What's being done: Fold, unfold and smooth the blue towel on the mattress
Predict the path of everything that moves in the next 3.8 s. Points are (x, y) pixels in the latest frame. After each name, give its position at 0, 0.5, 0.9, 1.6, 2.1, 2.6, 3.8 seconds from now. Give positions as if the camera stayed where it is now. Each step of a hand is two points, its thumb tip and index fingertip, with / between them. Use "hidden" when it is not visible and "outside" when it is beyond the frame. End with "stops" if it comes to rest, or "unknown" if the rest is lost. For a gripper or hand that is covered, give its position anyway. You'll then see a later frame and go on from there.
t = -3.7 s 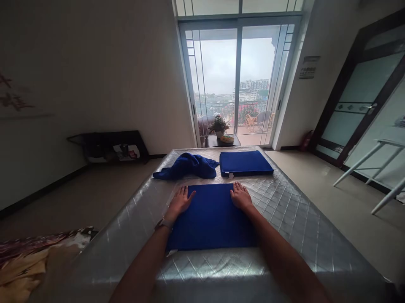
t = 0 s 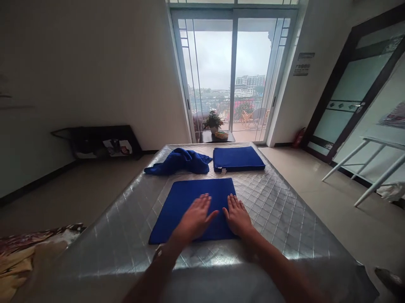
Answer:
left hand: (214, 212)/(207, 199) (192, 214)/(189, 202) (177, 216)/(177, 206) (213, 189)/(215, 182) (183, 186)/(182, 179) (171, 239)/(166, 238) (163, 241)/(167, 234)
right hand: (224, 208)/(228, 197) (224, 209)/(228, 197) (221, 186)/(226, 179) (223, 187)/(227, 179) (224, 187)/(225, 179) (240, 237)/(234, 236) (240, 220)/(236, 220)

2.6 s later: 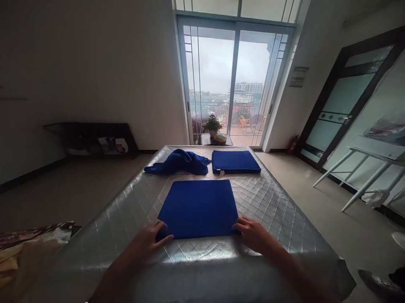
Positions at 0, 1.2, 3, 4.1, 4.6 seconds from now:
folded blue towel: (199, 207) (199, 204) (233, 137) (234, 159) (235, 160)
left hand: (172, 235)/(167, 235) (164, 237)/(167, 231) unknown
right hand: (237, 234)/(231, 233) (238, 218)/(234, 218) (265, 137)/(263, 139) (252, 164)/(252, 163) (243, 171)/(242, 168)

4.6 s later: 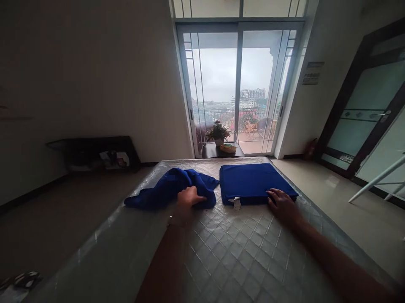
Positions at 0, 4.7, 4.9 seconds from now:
blue towel with white tag: (176, 186) outside outside
left hand: (207, 198)/(198, 196) outside/(185, 297) outside

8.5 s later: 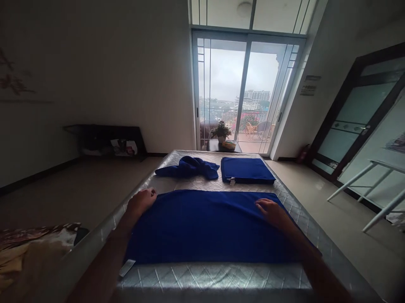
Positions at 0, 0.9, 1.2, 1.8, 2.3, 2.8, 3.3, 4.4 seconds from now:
left hand: (156, 194)/(156, 197) (184, 199)/(184, 193) (184, 200)/(184, 192) (180, 200)/(179, 191) (175, 198)/(171, 190) (186, 192)/(178, 187) (214, 200)/(212, 192) (175, 195)/(171, 189)
right hand: (257, 204)/(253, 204) (253, 200)/(255, 193) (259, 200)/(262, 194) (217, 200)/(220, 193) unknown

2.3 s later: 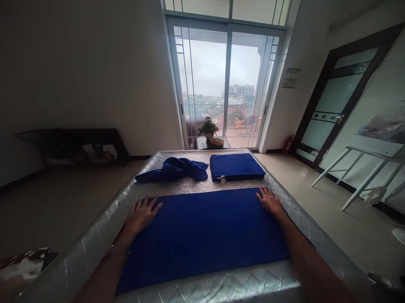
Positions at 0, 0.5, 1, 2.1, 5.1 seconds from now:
left hand: (160, 205)/(155, 196) (173, 196)/(163, 192) (205, 202)/(202, 193) (159, 201)/(155, 194) (150, 206)/(148, 200)

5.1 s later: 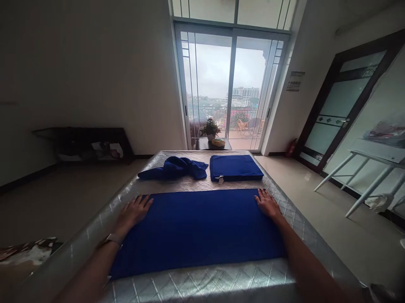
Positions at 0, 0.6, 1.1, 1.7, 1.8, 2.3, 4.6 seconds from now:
left hand: (150, 202)/(149, 196) (215, 202)/(210, 192) (161, 201)/(157, 194) (155, 201)/(150, 194) (155, 201)/(150, 194) (154, 202)/(150, 195) (133, 228)/(128, 214)
right hand: (257, 197)/(259, 190) (256, 197)/(259, 190) (256, 197)/(258, 190) (212, 197)/(216, 189) (200, 200)/(205, 191) (254, 196)/(257, 189) (267, 222)/(274, 211)

